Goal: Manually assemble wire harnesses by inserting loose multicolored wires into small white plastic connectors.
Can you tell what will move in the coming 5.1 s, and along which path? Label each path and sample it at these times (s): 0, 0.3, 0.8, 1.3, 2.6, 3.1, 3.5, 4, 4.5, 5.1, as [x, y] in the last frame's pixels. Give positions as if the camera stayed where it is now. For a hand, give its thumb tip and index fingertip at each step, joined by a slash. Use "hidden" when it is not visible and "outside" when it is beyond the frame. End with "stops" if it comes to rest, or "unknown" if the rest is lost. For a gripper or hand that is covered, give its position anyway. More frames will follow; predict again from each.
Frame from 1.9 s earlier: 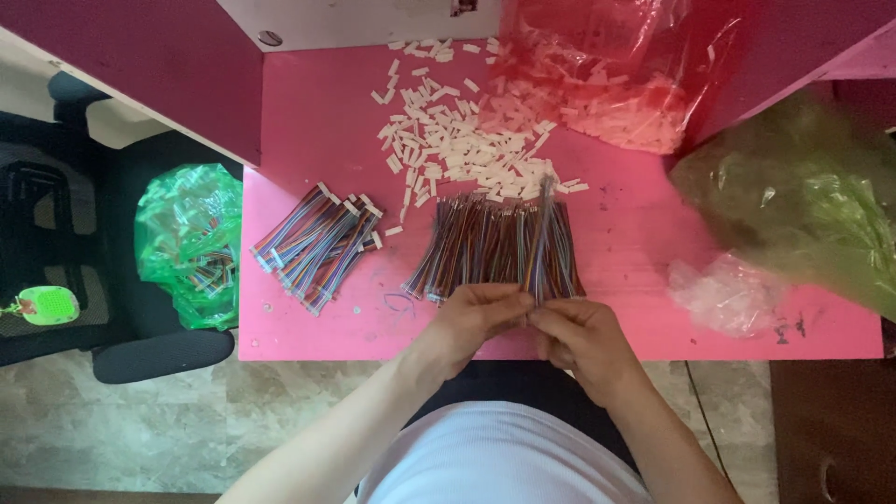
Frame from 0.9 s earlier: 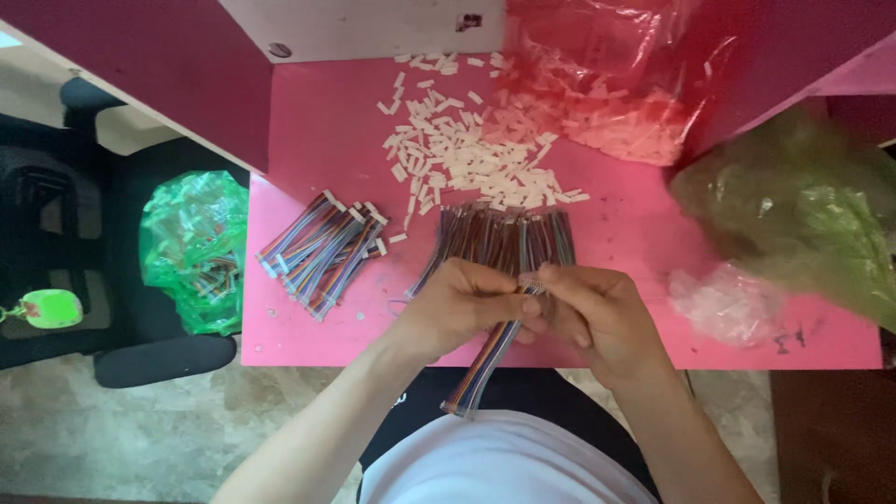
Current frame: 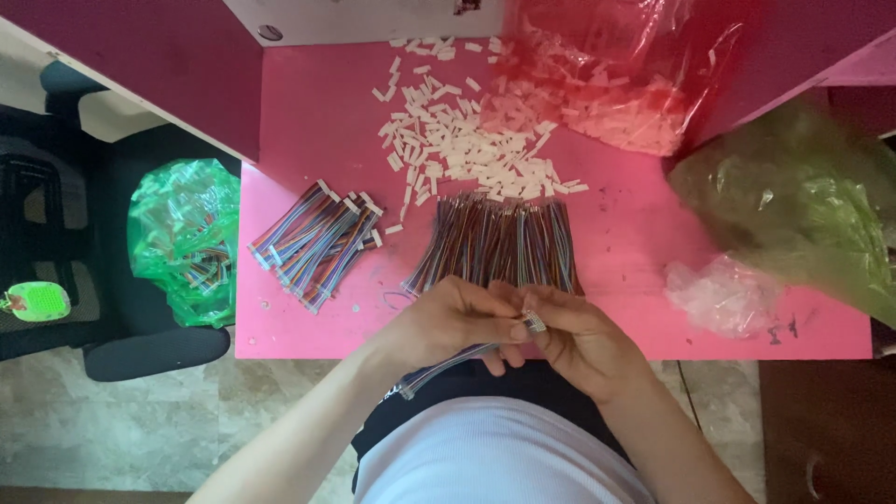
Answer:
multicolored wire bundle: [466, 354] [462, 351] [446, 343] [442, 344] [442, 338] [438, 346] [438, 344] [445, 314] [330, 259] hidden
small white plastic connector: [533, 321] [526, 312] [527, 327] [527, 329] [530, 322] [516, 309] [513, 316] [509, 300] hidden hidden
left hand: [518, 329]/[525, 337] [513, 322]/[525, 327] [508, 339]/[504, 352] [509, 336]/[503, 350] [510, 333]/[507, 342] [509, 327]/[503, 335] [496, 327]/[488, 346] [504, 316]/[486, 334] [375, 231]/[375, 229] [490, 290]/[489, 282]
right hand: [538, 301]/[516, 293] [541, 309]/[521, 305] [547, 325]/[529, 319] [545, 325]/[526, 319] [545, 318]/[533, 311] [520, 321]/[515, 313] [518, 323]/[514, 315] [520, 306]/[514, 301] [564, 290]/[575, 294] [534, 310]/[535, 311]

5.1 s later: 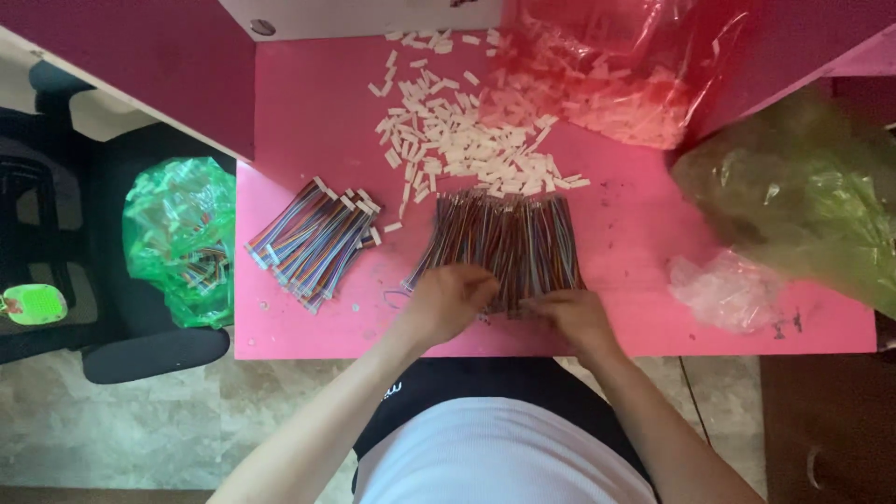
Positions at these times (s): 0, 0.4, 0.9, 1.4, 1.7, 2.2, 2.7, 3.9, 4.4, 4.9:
multicolored wire bundle: hidden [542, 236] [519, 242] [509, 336] [502, 343] [496, 334] [483, 341] [453, 355] [452, 342] [454, 344]
small white plastic connector: hidden hidden hidden hidden hidden hidden hidden [532, 313] [538, 332] [539, 326]
left hand: [492, 288]/[491, 279] [541, 294]/[555, 300] [527, 258]/[543, 262] [556, 300]/[556, 309] [546, 304]/[555, 309] [540, 289]/[550, 297] [534, 292]/[546, 303] [515, 340]/[514, 349] [518, 340]/[512, 352] [524, 338]/[515, 350]
right hand: [536, 307]/[538, 308] [559, 302]/[551, 315] [540, 319]/[543, 339] [592, 262]/[558, 275] [573, 264]/[548, 280] [567, 258]/[547, 276] [555, 266]/[529, 278] [543, 313]/[512, 303] [556, 335]/[529, 320] [559, 326]/[530, 311]

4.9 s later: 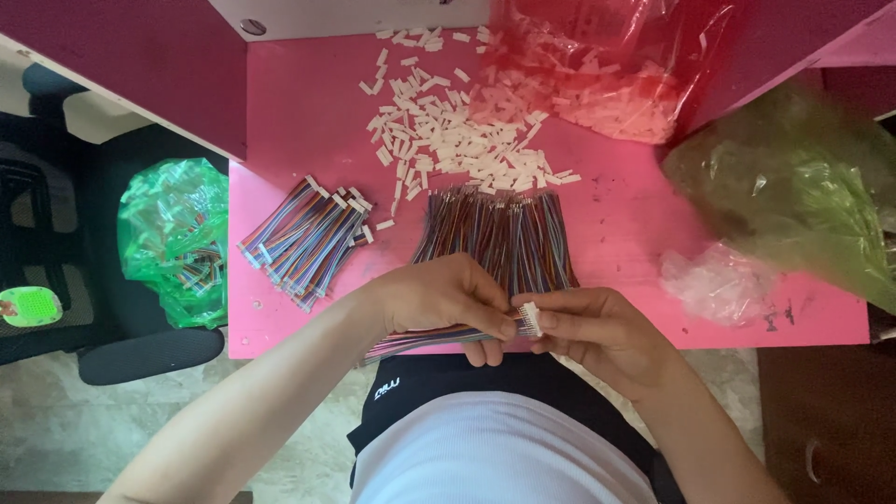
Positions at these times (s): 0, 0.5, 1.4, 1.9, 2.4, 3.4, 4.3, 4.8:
multicolored wire bundle: [445, 336] [445, 332] [443, 322] [448, 310] [455, 328] [309, 228] hidden hidden
handful of white plastic connectors: hidden hidden hidden hidden hidden [471, 128] [528, 129] [543, 162]
small white plastic connector: [531, 318] [530, 322] [512, 310] [511, 297] [506, 305] hidden hidden hidden
left hand: [513, 329]/[505, 341] [511, 330]/[507, 341] [501, 322]/[490, 338] [496, 314]/[485, 323] [492, 322]/[482, 319] [332, 218]/[316, 199] [405, 262]/[400, 257] [420, 253]/[405, 252]
right hand: [550, 316]/[522, 302] [544, 324]/[528, 310] [516, 319]/[508, 310] [524, 307]/[517, 294] [516, 310]/[508, 303] [438, 150]/[450, 105] [526, 92]/[514, 101] [550, 129]/[531, 124]

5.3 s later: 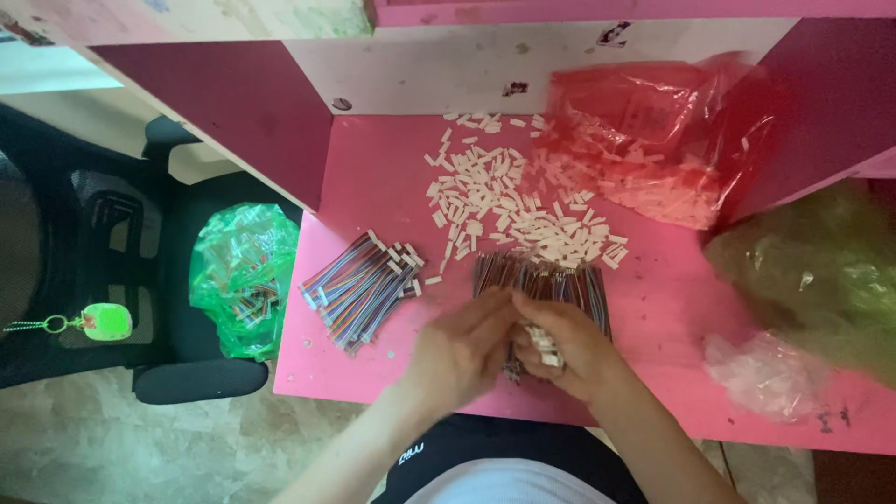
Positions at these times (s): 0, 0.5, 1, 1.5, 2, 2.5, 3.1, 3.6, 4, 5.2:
multicolored wire bundle: [510, 336] [506, 287] [489, 316] [496, 392] [491, 398] [486, 397] [488, 383] [473, 385] [476, 398] [455, 388]
handful of white plastic connectors: [543, 346] [557, 391] [560, 417] [584, 360] [583, 369] [575, 360] [572, 362] [577, 367] [574, 361] [588, 377]
left hand: [497, 326]/[508, 307] [518, 340]/[535, 331] [483, 285]/[500, 287] [540, 353]/[545, 359] [532, 351]/[542, 357] [526, 352]/[534, 359] [525, 344]/[536, 346] [519, 340]/[530, 347] [520, 363]/[528, 370] [519, 384]/[517, 395]
right hand: [524, 294]/[520, 322] [523, 353]/[515, 366] [516, 388]/[514, 403] [550, 314]/[534, 327] [560, 323]/[535, 335] [535, 327]/[522, 334] [546, 318]/[532, 321] [564, 307]/[534, 328] [571, 332]/[547, 329] [555, 368]/[536, 361]

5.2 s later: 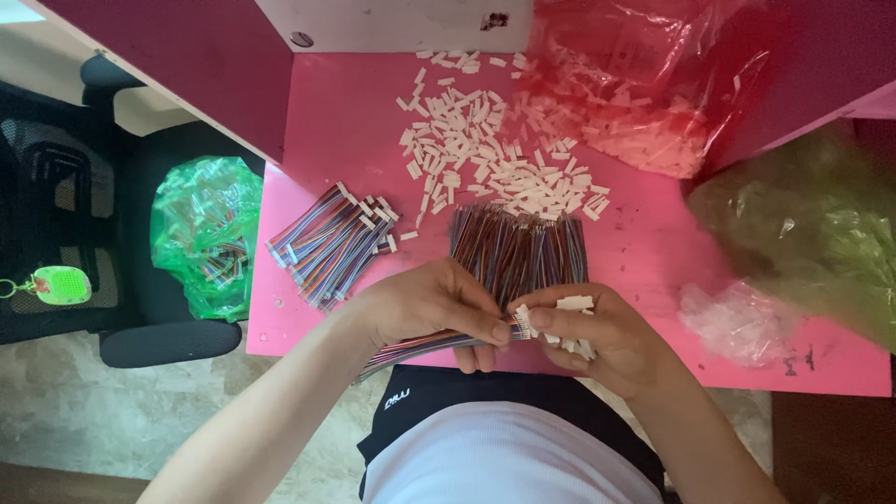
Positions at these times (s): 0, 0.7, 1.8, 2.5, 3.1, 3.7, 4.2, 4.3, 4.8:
multicolored wire bundle: [437, 342] [437, 340] [442, 337] [463, 320] [343, 240] [358, 251] stops
multicolored wire bundle: hidden hidden hidden hidden hidden hidden [457, 259] [468, 266] [493, 276]
handful of white plastic connectors: [573, 325] [574, 322] [556, 305] [548, 314] [581, 304] [554, 310] [517, 323] [526, 325] [567, 353]
small white plastic connector: [525, 319] [526, 316] [517, 303] [515, 310] hidden hidden hidden hidden [398, 281]
left hand: [503, 334]/[501, 345] [507, 330]/[502, 341] [497, 323]/[496, 328] [497, 323]/[483, 339] [394, 246]/[393, 237] [451, 293]/[434, 286] [452, 291]/[442, 260] [461, 296]/[456, 265] [492, 286]/[522, 291]
right hand: [539, 317]/[520, 311] [542, 315]/[522, 307] [525, 309]/[518, 300] [524, 314]/[515, 311] [581, 255]/[562, 283] [540, 281]/[519, 277] [487, 284]/[474, 295] [498, 284]/[488, 303] [536, 317]/[527, 338]

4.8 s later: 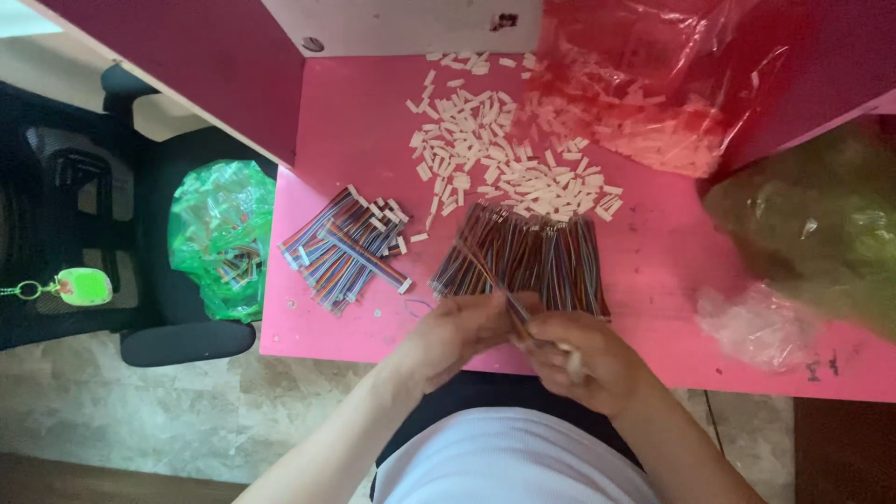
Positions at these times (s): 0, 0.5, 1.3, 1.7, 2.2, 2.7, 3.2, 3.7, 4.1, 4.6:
multicolored wire bundle: [496, 283] [512, 279] [496, 345] [494, 344] [489, 350] [488, 352] [478, 358] [462, 359] [449, 354] [443, 353]
handful of white plastic connectors: [571, 361] [570, 357] [592, 334] [594, 339] [589, 345] [584, 344] [581, 351] [592, 355] [590, 359] [587, 362]
left hand: [494, 293]/[526, 298] [522, 305]/[542, 308] [545, 302]/[550, 309] [537, 301]/[546, 304] [532, 306]/[542, 310] [531, 311]/[542, 323] [526, 318]/[538, 327] [520, 340]/[520, 354] [509, 343]/[512, 356] [504, 346]/[502, 359]
right hand: [540, 324]/[530, 346] [536, 339]/[543, 360] [562, 272]/[540, 291] [571, 278]/[539, 279] [569, 282]/[535, 290] [556, 290]/[535, 291] [561, 301]/[536, 311] [554, 322]/[534, 316] [555, 329]/[534, 321] [549, 329]/[529, 321]

